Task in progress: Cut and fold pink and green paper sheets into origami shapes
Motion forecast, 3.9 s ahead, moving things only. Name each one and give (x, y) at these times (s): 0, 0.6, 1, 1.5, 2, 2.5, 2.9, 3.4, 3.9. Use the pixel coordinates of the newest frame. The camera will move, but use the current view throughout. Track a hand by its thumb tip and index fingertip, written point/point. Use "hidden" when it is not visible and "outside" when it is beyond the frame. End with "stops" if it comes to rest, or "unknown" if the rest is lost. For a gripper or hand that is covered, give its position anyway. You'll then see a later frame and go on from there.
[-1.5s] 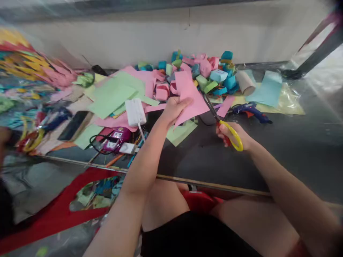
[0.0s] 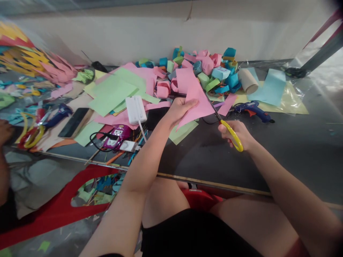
pink paper triangle: (198, 103) (198, 102) (198, 102) (200, 103) (201, 105) (202, 105) (202, 105) (202, 107) (202, 113)

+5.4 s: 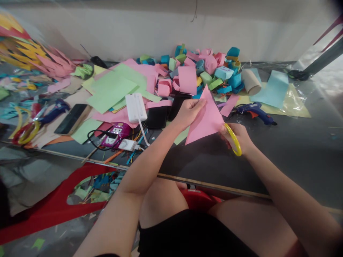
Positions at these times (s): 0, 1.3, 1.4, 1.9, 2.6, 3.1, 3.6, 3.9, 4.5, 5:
pink paper triangle: (205, 119) (206, 118) (206, 118) (208, 117) (207, 112) (210, 109) (198, 99) stops
scissors with yellow and red handles: (225, 124) (224, 122) (227, 120) (235, 118) (248, 112) (249, 115) (230, 117) (228, 119) stops
left hand: (210, 96)/(193, 110) (210, 97)/(197, 111) (210, 97)/(197, 111) (209, 99)/(196, 114) (213, 109)/(204, 110) (219, 114)/(204, 117) (205, 102)/(197, 105) stops
right hand: (216, 126)/(224, 137) (214, 124)/(225, 136) (217, 123)/(226, 135) (225, 120)/(226, 130) (228, 114)/(228, 123) (227, 115)/(230, 121) (223, 122)/(226, 128) (222, 123)/(228, 133) (222, 123)/(229, 134) (218, 124)/(231, 135)

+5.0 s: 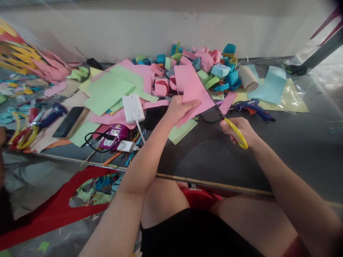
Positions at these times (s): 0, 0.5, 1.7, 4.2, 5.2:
pink paper triangle: (195, 98) (195, 97) (195, 99) (204, 105) (204, 106)

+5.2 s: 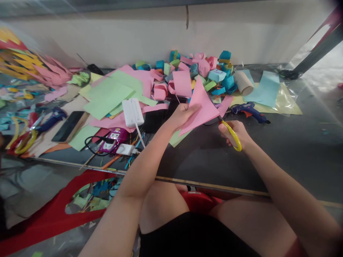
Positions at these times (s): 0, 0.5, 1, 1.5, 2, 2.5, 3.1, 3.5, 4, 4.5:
pink paper triangle: (201, 109) (201, 109) (201, 110) (193, 104) (199, 110) (211, 129) (234, 113) (225, 109) (219, 117) (211, 114)
scissors with yellow and red handles: (222, 121) (222, 121) (223, 119) (268, 99) (297, 127) (306, 130) stops
right hand: (214, 125)/(226, 134) (213, 125)/(227, 134) (213, 122)/(226, 133) (255, 106)/(265, 113) (291, 132)/(306, 135) (208, 112)/(219, 120) (241, 98)/(241, 107) (239, 103)/(234, 100) (223, 121)/(222, 127) (225, 117)/(223, 112)

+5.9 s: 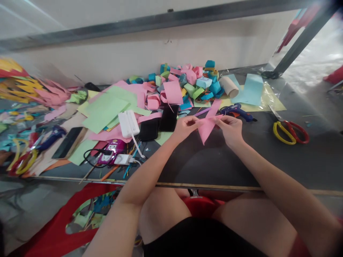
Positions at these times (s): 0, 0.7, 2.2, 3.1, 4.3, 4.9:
pink paper triangle: (205, 128) (204, 127) (204, 128) (207, 123) (211, 120) (212, 116)
left hand: (205, 123)/(199, 126) (202, 121)/(196, 119) (200, 121)/(198, 126) (211, 127)/(207, 132) (211, 139)/(210, 138) (210, 130)/(206, 138)
right hand: (211, 118)/(215, 122) (214, 116)/(214, 119) (217, 115)/(215, 121) (222, 111)/(220, 115) (227, 108)/(223, 112) (230, 106)/(225, 112)

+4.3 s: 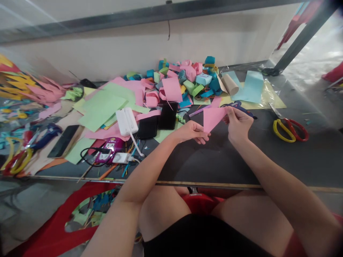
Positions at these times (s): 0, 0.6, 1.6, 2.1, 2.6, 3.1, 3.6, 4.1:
pink paper triangle: (211, 117) (212, 114) (201, 107) (200, 109) (199, 113) (194, 124) (194, 123) (205, 128)
left hand: (211, 137)/(210, 136) (210, 128)/(206, 135) (204, 117)/(203, 128) (199, 112)/(191, 124) (188, 104)/(190, 112) (198, 113)/(190, 123) (193, 108)/(188, 119) (205, 120)/(203, 123)
right hand: (228, 105)/(223, 109) (230, 103)/(226, 109) (211, 115)/(211, 120) (200, 124)/(201, 133) (199, 129)/(200, 137) (197, 135)/(201, 141) (195, 132)/(202, 139) (199, 138)/(200, 142)

